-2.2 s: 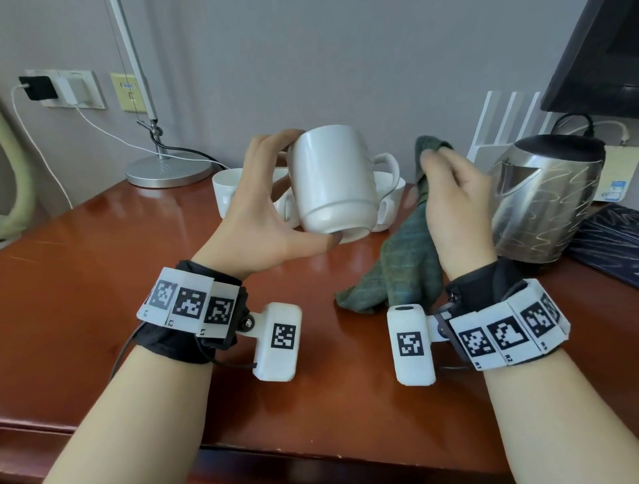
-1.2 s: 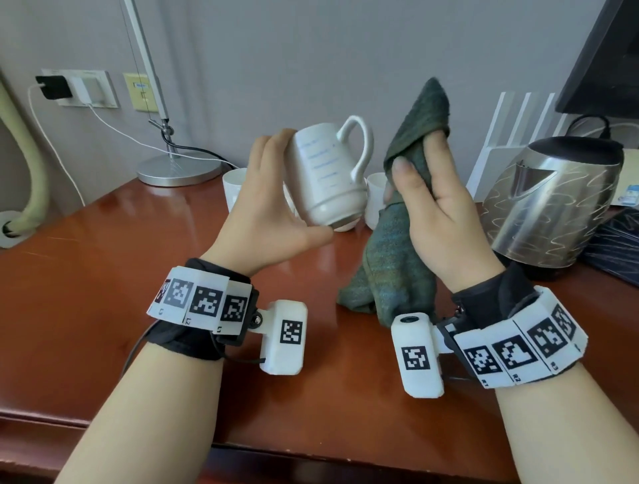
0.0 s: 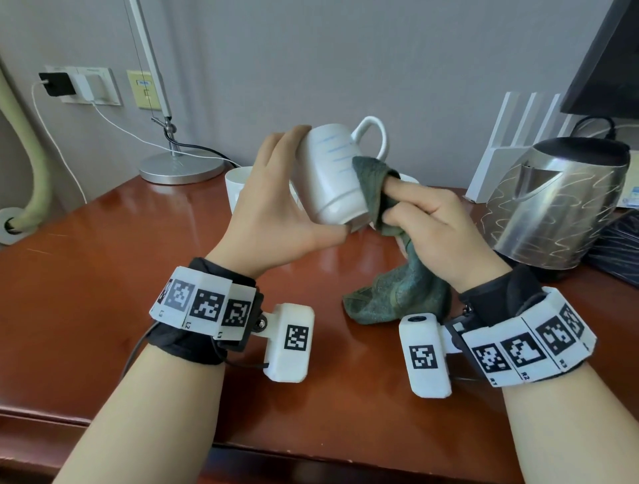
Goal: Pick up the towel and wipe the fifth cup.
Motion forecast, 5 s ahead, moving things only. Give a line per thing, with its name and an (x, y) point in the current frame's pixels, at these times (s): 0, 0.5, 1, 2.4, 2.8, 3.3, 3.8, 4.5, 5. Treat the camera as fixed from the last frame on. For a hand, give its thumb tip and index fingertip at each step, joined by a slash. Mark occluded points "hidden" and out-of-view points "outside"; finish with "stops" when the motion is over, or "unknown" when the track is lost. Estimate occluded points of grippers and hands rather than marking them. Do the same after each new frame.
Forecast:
white ceramic cup: (333, 177) (339, 185) (338, 191) (330, 179) (342, 196) (345, 202) (336, 203) (343, 202) (344, 217)
green towel: (401, 269) (405, 273) (400, 276) (400, 275) (402, 278) (414, 271) (394, 291) (406, 271) (406, 273)
left hand: (342, 224)/(312, 137) (345, 232)/(323, 143) (345, 241)/(329, 148) (344, 228)/(317, 137) (338, 253)/(339, 148) (340, 255)/(334, 137) (342, 253)/(329, 140) (334, 252)/(341, 152) (320, 255)/(351, 176)
right hand: (385, 209)/(352, 202) (385, 207)/(356, 195) (370, 229)/(347, 212) (351, 208)/(340, 178) (355, 196)/(337, 171) (385, 175)/(359, 187) (347, 249)/(336, 242) (404, 167)/(378, 197) (394, 181)/(383, 187)

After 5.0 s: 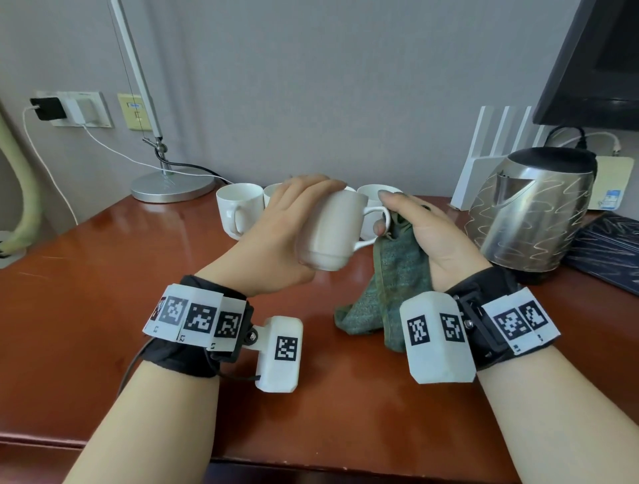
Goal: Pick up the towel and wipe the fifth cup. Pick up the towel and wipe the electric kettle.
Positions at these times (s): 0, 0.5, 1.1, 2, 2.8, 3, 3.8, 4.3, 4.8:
white ceramic cup: (332, 230) (337, 216) (450, 191) (428, 217) stops
green towel: (393, 281) (396, 286) (430, 260) (414, 271) (414, 266) (416, 266) (426, 274) (533, 346) (583, 383)
left hand: (310, 267)/(337, 190) (316, 250)/(325, 169) (378, 195)/(375, 189) (368, 205)/(387, 216) (372, 207)/(387, 219) (371, 207)/(386, 218) (376, 208)/(391, 211) (491, 188)/(533, 199) (605, 163)/(596, 174)
right hand: (378, 195)/(368, 200) (379, 206)/(391, 223) (491, 187)/(494, 187) (444, 215)/(446, 215) (433, 210)/(435, 211) (433, 210)/(432, 212) (435, 198)/(433, 201) (546, 178)/(509, 217) outside/(547, 217)

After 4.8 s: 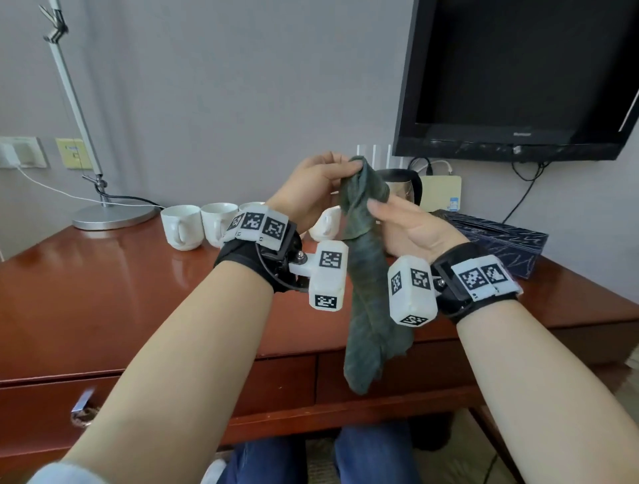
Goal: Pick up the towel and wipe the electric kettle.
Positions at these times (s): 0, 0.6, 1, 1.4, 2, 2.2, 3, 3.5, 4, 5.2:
green towel: (367, 269) (402, 246) (407, 234) (409, 243) (424, 258) (425, 252) (442, 249) (439, 290) (443, 276) (441, 278)
steel electric kettle: (399, 195) (399, 195) (399, 195) (399, 195) (399, 195) (399, 195) (399, 195) (398, 210) (392, 212) (393, 234)
left hand: (359, 169)/(353, 173) (387, 154)/(386, 158) (374, 146)/(387, 152) (359, 186)/(371, 185) (434, 180)/(437, 186) (424, 189)/(424, 189) (441, 210)/(436, 215) (406, 186)/(403, 176) (408, 172)/(405, 178) (407, 187)/(387, 191)
right hand: (359, 203)/(343, 195) (428, 191)/(398, 200) (448, 204)/(425, 205) (445, 194)/(441, 169) (449, 171)/(426, 173) (452, 174)/(436, 181) (472, 180)/(470, 155) (457, 225)/(463, 204) (451, 215)/(450, 197) (451, 216)/(444, 209)

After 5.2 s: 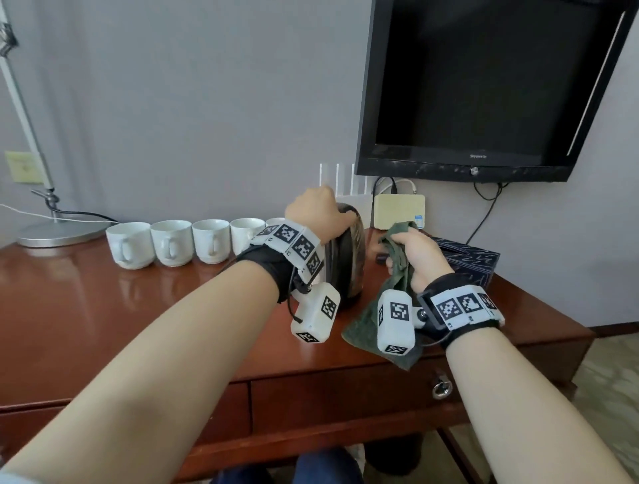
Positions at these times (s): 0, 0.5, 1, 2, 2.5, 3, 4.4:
green towel: (384, 299) (352, 259) (290, 260) (282, 310) (286, 300) (282, 391) (249, 395)
steel electric kettle: (336, 254) (306, 261) (228, 261) (231, 282) (248, 289) (182, 336) (190, 359)
left hand: (347, 208)/(327, 212) (289, 212)/(281, 245) (238, 210)/(222, 246) (223, 222)/(210, 260) (212, 268)/(212, 306) (185, 294)/(184, 340) (186, 307)/(184, 352)
right hand: (393, 237)/(387, 230) (350, 181)/(346, 188) (274, 193)/(286, 174) (279, 276)/(283, 246) (289, 291)/(298, 260) (278, 377)/(292, 335) (250, 434)/(236, 396)

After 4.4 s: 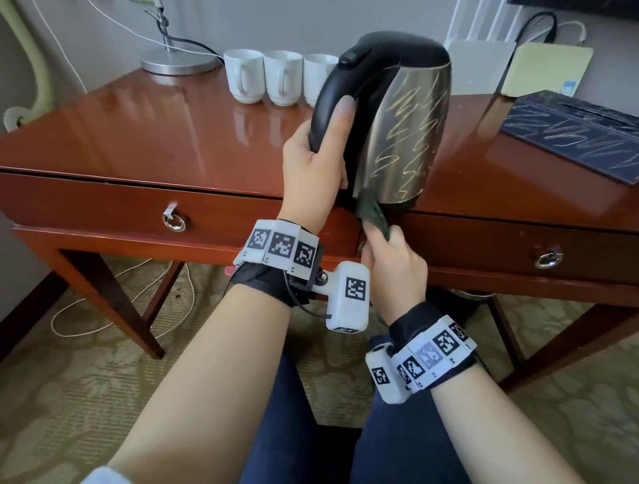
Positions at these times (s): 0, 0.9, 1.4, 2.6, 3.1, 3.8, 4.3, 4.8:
green towel: (371, 215) (382, 196) (372, 193) (397, 164) (386, 157) (393, 155) stops
left hand: (343, 108)/(339, 151) (342, 107)/(339, 149) (342, 108)/(341, 150) (353, 97)/(349, 140) (355, 97)/(349, 139) (353, 98)/(350, 141) (354, 98)/(345, 141) (350, 100)/(340, 144)
right hand: (370, 244)/(359, 213) (377, 232)/(369, 202) (369, 232)/(358, 203) (395, 198)/(384, 164) (387, 196)/(374, 161) stops

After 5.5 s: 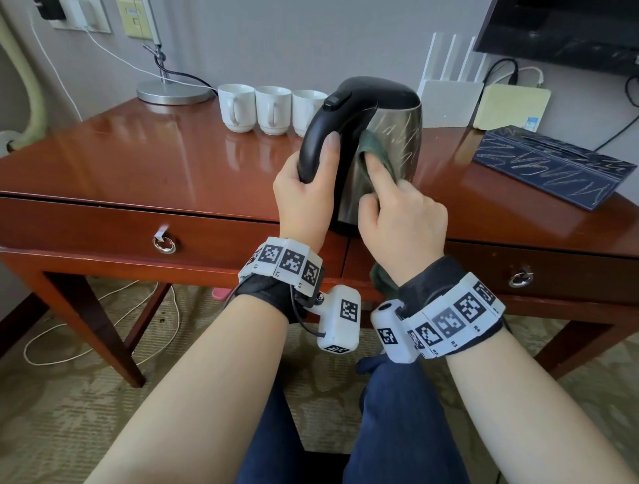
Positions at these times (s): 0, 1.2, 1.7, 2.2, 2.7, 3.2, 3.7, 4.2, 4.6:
green towel: (372, 155) (378, 182) (371, 200) (356, 234) (369, 234) (375, 228) (359, 219) (348, 229) (375, 208)
left hand: (334, 135)/(329, 169) (331, 136)/(330, 172) (330, 142)/(327, 173) (311, 156)/(305, 166) (304, 138)/(296, 164) (303, 150)/(300, 162) stops
right hand: (375, 195)/(363, 159) (364, 223)/(364, 185) (366, 235)/(358, 203) (362, 265)/(351, 242) (372, 260)/(362, 243) (380, 252)/(366, 235) (369, 245)/(352, 222) (355, 257)/(339, 236) (378, 242)/(362, 219)

